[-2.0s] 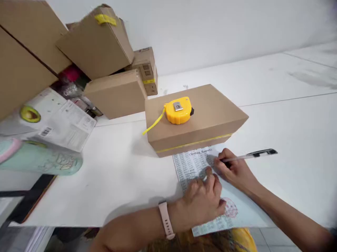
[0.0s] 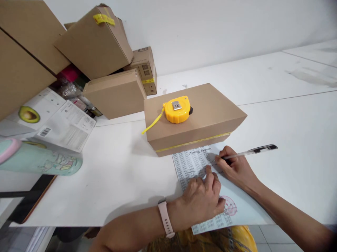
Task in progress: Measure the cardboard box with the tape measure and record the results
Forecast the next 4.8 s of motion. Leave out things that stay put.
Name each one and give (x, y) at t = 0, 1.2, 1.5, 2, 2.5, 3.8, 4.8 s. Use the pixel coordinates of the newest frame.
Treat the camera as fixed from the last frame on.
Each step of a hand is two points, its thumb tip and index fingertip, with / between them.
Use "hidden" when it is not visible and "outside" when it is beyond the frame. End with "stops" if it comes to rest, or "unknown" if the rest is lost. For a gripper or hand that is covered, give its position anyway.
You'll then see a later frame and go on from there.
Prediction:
yellow tape measure: (177, 109) (177, 109) (177, 109) (177, 109) (205, 134) (126, 120) outside
black and clear pen: (248, 152) (248, 152) (259, 161) (224, 176) stops
left hand: (223, 197)/(214, 175) (223, 198)/(214, 175) (223, 199)/(214, 173) (193, 137)/(192, 124) (197, 115)/(201, 122) (116, 108)/(125, 114) outside/(204, 214)
right hand: (216, 158)/(222, 162) (215, 158)/(222, 162) (225, 153)/(228, 155) (234, 154)/(226, 148) (260, 148)/(241, 145) (216, 93)/(213, 105) (210, 72)/(217, 88)

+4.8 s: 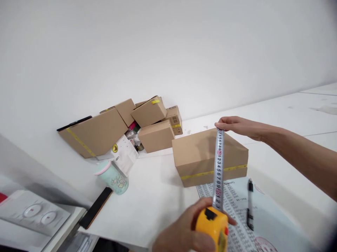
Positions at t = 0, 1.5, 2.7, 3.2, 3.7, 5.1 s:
yellow tape measure: (212, 228) (231, 181) (173, 172) (218, 195) (221, 198) (226, 220)
cardboard box with yellow tape stripe: (210, 157) (210, 157) (212, 152) (211, 142) (210, 141) (211, 153)
left hand: (217, 251)/(223, 210) (224, 165)/(232, 171) (177, 167)/(173, 160) (224, 193)/(215, 177) (227, 195)/(220, 183) (238, 230)/(224, 198)
right hand: (214, 125)/(222, 132) (202, 131)/(197, 133) (232, 128)/(228, 125) (221, 119)/(220, 122) (219, 123)/(204, 120) (218, 135)/(215, 126)

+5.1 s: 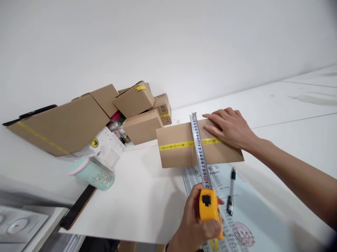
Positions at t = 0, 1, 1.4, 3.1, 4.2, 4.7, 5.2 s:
yellow tape measure: (210, 211) (230, 250) (213, 220) (187, 140) stops
black and clear pen: (232, 191) (232, 191) (232, 191) (302, 213) (251, 175) (250, 177) (248, 177)
left hand: (223, 227)/(209, 190) outside/(207, 202) (224, 249)/(196, 187) (223, 201)/(224, 196) (219, 204)/(222, 197) stops
right hand: (207, 126)/(203, 116) (265, 164)/(254, 158) (240, 196)/(232, 189) (302, 192)/(257, 184) (222, 175)/(230, 183) (221, 177)/(230, 185) (222, 179)/(230, 186)

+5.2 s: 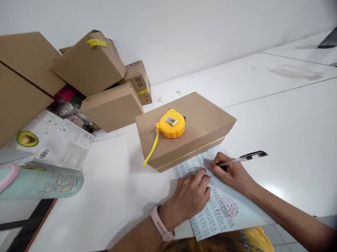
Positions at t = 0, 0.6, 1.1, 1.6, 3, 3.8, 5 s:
black and clear pen: (239, 160) (240, 158) (241, 158) (240, 158) (242, 157) (241, 156) (214, 171)
left hand: (207, 189)/(210, 180) (207, 189)/(210, 180) (207, 189)/(210, 180) (207, 189)/(210, 180) (207, 188)/(210, 180) (207, 189)/(210, 180) (189, 162)/(189, 153)
right hand: (210, 162)/(218, 169) (209, 160)/(218, 168) (211, 161)/(219, 169) (210, 161)/(219, 168) (211, 161)/(221, 167) (213, 161)/(221, 166) (234, 158)/(224, 154)

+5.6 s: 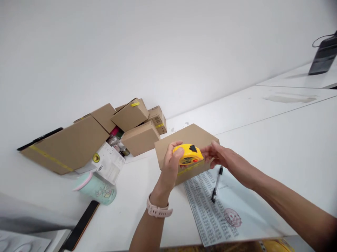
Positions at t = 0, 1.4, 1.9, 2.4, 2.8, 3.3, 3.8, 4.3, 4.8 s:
yellow tape measure: (189, 155) (150, 158) (149, 157) (150, 157) (150, 158) (157, 181) (198, 181) (206, 180) (213, 177)
left hand: (181, 147)/(182, 145) (144, 152)/(149, 155) (144, 151)/(150, 154) (144, 152)/(149, 155) (144, 152)/(149, 155) (156, 182)/(162, 166) (187, 174)/(198, 172) (191, 168)/(204, 169) (198, 168)/(210, 167)
right hand: (212, 145)/(203, 159) (199, 132)/(203, 135) (200, 131)/(201, 135) (200, 132)/(203, 135) (200, 131)/(206, 136) (199, 119)/(204, 125) (183, 123)/(183, 127) (179, 127)/(177, 131) (178, 133)/(177, 133)

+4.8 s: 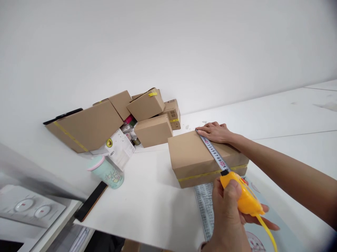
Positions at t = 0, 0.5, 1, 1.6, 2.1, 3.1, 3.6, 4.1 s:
yellow tape measure: (241, 194) (182, 208) (171, 164) (212, 192) (222, 196) (225, 195) (203, 218) (224, 251)
cardboard box with yellow tape stripe: (207, 157) (207, 157) (210, 147) (203, 134) (204, 136) (204, 137) (205, 149) (204, 150)
left hand: (230, 182)/(239, 180) (187, 213)/(173, 185) (171, 163)/(168, 154) (216, 192)/(208, 175) (226, 198)/(216, 178) (235, 202)/(218, 179) (207, 230)/(197, 194) (219, 251)/(209, 213)
right hand: (198, 130)/(195, 130) (252, 122)/(240, 126) (228, 124)/(228, 124) (217, 114)/(208, 112) (214, 118)/(200, 116) (215, 118)/(201, 116) (221, 149)/(213, 142) (261, 156)/(249, 153)

